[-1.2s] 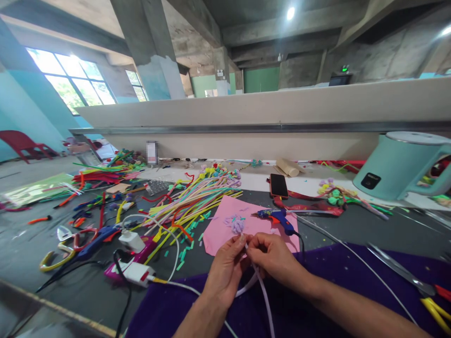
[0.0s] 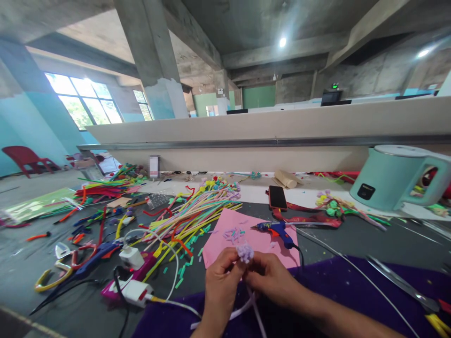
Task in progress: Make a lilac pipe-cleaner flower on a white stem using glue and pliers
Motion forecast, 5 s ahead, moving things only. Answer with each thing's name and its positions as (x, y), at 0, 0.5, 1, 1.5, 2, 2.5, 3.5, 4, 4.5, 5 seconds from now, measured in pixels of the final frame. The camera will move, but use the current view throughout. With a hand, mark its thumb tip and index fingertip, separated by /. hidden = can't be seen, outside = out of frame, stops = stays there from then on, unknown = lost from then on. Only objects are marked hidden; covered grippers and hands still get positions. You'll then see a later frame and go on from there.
lilac pipe-cleaner flower with stem: (245, 254) (254, 258) (254, 257) (260, 253) (258, 253) (266, 262) (236, 239) stops
left hand: (247, 259)/(251, 261) (253, 266)/(258, 267) (254, 265)/(253, 265) (257, 264)/(256, 267) (255, 262)/(255, 266) (262, 265)/(261, 272) (240, 247)/(240, 257) (242, 249)/(245, 258) (240, 249)/(239, 253) (240, 251)/(237, 256)
right hand: (247, 274)/(247, 277) (258, 277)/(248, 248) (257, 276)/(248, 248) (261, 265)/(250, 246) (260, 258)/(249, 248) (261, 250)/(258, 255) (250, 266)/(251, 276) (245, 283)/(248, 294) (287, 222)/(290, 227) (294, 230)/(296, 233)

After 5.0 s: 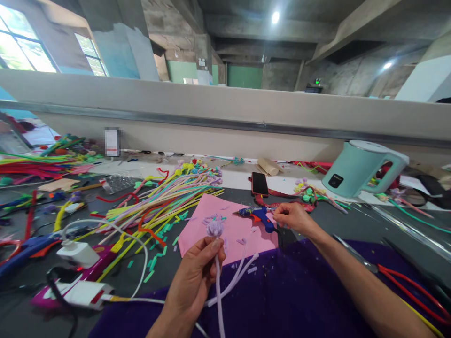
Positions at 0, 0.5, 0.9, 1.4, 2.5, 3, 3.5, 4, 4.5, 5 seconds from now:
lilac pipe-cleaner flower with stem: (216, 231) (216, 231) (209, 229) (205, 230) (208, 229) (208, 230) (209, 230) (206, 229) (216, 230) (190, 227)
blue hot glue gun: (260, 215) (258, 216) (258, 215) (259, 217) (249, 244) (246, 246) (247, 245) (253, 235) (264, 212) (264, 216)
left hand: (222, 242)/(218, 247) (222, 241)/(220, 246) (214, 237)/(216, 240) (212, 236)/(211, 244) (216, 237)/(213, 244) (215, 238)/(211, 244) (216, 240)/(213, 246) (211, 235)/(208, 243) (221, 239)/(217, 246) (200, 239)/(194, 245)
right hand: (276, 216)/(277, 220) (266, 216)/(268, 225) (264, 221)/(262, 222) (264, 240)/(257, 235) (265, 289)/(254, 267) (250, 269)/(245, 259) (254, 270)/(246, 250) (259, 253)/(253, 260) (263, 215)/(264, 220) (267, 217)/(272, 226)

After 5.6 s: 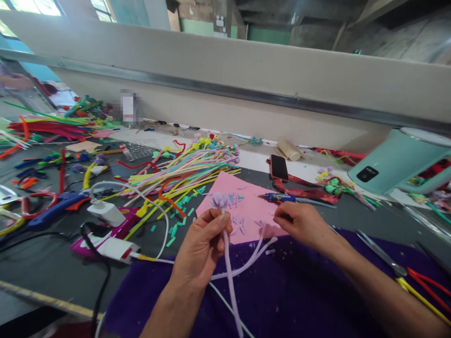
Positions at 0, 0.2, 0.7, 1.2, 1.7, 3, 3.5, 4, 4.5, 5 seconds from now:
lilac pipe-cleaner flower with stem: (221, 204) (233, 208) (238, 214) (241, 222) (237, 211) (241, 212) (244, 213) (255, 220) stops
small lilac pipe-cleaner petal: (261, 224) (261, 224) (259, 222) (256, 220) (254, 217) (251, 220) (259, 211) (263, 214) hidden hidden
left hand: (230, 217)/(223, 222) (239, 222)/(231, 226) (242, 226)/(237, 230) (248, 237)/(242, 241) (242, 221)/(238, 229) (246, 222)/(242, 231) (246, 222)/(243, 231) (254, 229)/(249, 238) stops
right hand: (279, 218)/(278, 222) (275, 219)/(276, 222) (258, 222)/(258, 223) (253, 221)/(253, 228) (255, 220)/(256, 221) (253, 224)/(253, 227) (261, 212)/(262, 218) (267, 218)/(265, 222) stops

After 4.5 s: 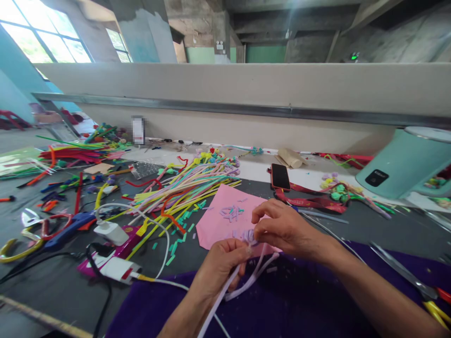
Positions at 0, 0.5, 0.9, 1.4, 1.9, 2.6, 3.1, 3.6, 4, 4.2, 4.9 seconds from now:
lilac pipe-cleaner flower with stem: (250, 238) (249, 238) (250, 240) (247, 235) (237, 225) (234, 221) (227, 218) (228, 219) (225, 217) (226, 217) (231, 218)
left hand: (251, 248)/(245, 259) (252, 248)/(245, 256) (253, 250)/(246, 257) (247, 244)/(244, 252) (236, 236)/(239, 241) (234, 234)/(239, 237) (231, 229)/(232, 231) (234, 229)/(238, 230) (232, 229)/(231, 228) (231, 228)/(231, 228) (236, 231)/(237, 232)
right hand: (259, 238)/(257, 241) (259, 236)/(257, 239) (258, 236)/(258, 239) (263, 222)/(252, 216) (249, 230)/(249, 231) (240, 237)/(241, 236) (262, 210)/(250, 217) (254, 222)/(242, 224) (255, 231)/(241, 221) (260, 221)/(247, 212) (265, 243)/(262, 244)

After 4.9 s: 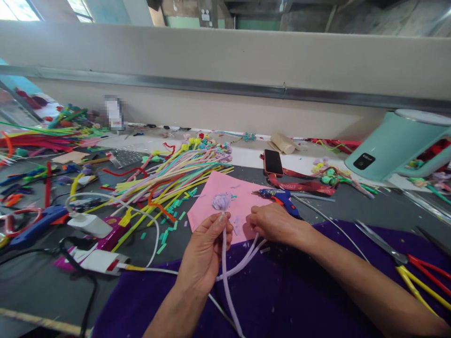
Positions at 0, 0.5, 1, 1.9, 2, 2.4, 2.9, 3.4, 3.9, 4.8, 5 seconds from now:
lilac pipe-cleaner flower with stem: (222, 204) (223, 206) (230, 211) (226, 212) (226, 212) (244, 224) (247, 229) (248, 233) stops
small lilac pipe-cleaner petal: (237, 225) (247, 211) (235, 223) (234, 226) (234, 226) (253, 218) hidden hidden hidden hidden hidden
left hand: (227, 217)/(228, 218) (229, 218)/(230, 220) (233, 221)/(236, 226) (232, 221)/(232, 234) (232, 221)/(232, 233) (243, 231)/(238, 241) (247, 237)/(242, 244) (248, 243)/(244, 247) (247, 246)/(245, 252) stops
right hand: (257, 226)/(254, 228) (248, 216)/(238, 207) (240, 223)/(240, 220) (239, 222)/(240, 227) (240, 223)/(239, 227) (258, 215)/(257, 219) (257, 228)/(256, 232) (259, 231)/(257, 237) (256, 235)/(254, 240) (255, 230)/(256, 237) (255, 230)/(257, 237)

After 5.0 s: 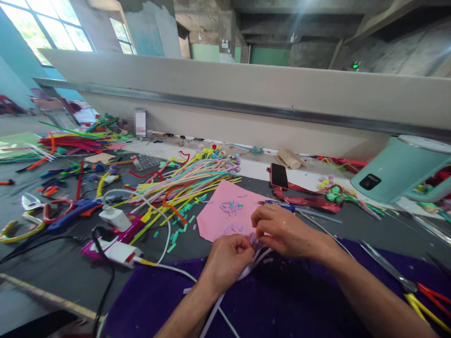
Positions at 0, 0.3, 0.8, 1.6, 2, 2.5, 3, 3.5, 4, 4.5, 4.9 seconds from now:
lilac pipe-cleaner flower with stem: (253, 241) (253, 240) (254, 240) (254, 243) (253, 241) (239, 221) (229, 217) (232, 219) (231, 221) (234, 223) (238, 219)
left hand: (251, 250)/(251, 260) (251, 251)/(250, 259) (252, 249)/(251, 257) (256, 252)/(249, 259) (255, 248)/(248, 254) (243, 234)/(238, 234) (239, 230)/(237, 223) (234, 231)/(222, 201) (230, 227)/(226, 212) (234, 230)/(229, 215) (234, 224)/(230, 209)
right hand: (262, 236)/(262, 243) (262, 236)/(261, 242) (261, 236)/(261, 241) (258, 242)/(253, 245) (257, 237)/(250, 241) (263, 207)/(254, 206) (236, 238)/(238, 245) (244, 230)/(244, 242) (244, 234)/(245, 246) (242, 234)/(245, 244) (243, 226)/(241, 238)

